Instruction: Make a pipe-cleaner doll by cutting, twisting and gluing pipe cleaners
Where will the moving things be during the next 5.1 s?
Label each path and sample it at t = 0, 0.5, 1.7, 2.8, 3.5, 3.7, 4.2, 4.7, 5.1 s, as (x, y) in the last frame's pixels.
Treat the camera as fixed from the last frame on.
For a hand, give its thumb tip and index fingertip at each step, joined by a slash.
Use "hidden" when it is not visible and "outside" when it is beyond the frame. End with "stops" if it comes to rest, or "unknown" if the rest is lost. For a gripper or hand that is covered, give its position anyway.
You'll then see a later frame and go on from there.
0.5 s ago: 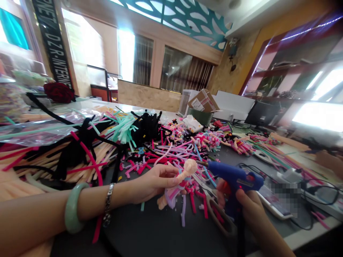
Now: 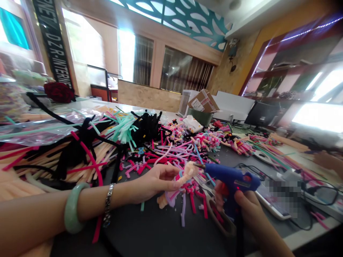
pink and peach pipe-cleaner doll: (178, 183) (179, 182) (181, 178) (181, 172) (180, 169) (179, 169) (178, 167) stops
left hand: (182, 186)/(186, 178) (182, 187)/(188, 178) (182, 192)/(189, 179) (180, 185)/(182, 162) (180, 181)/(180, 159) (180, 181)/(180, 159) (180, 179)/(180, 158) stops

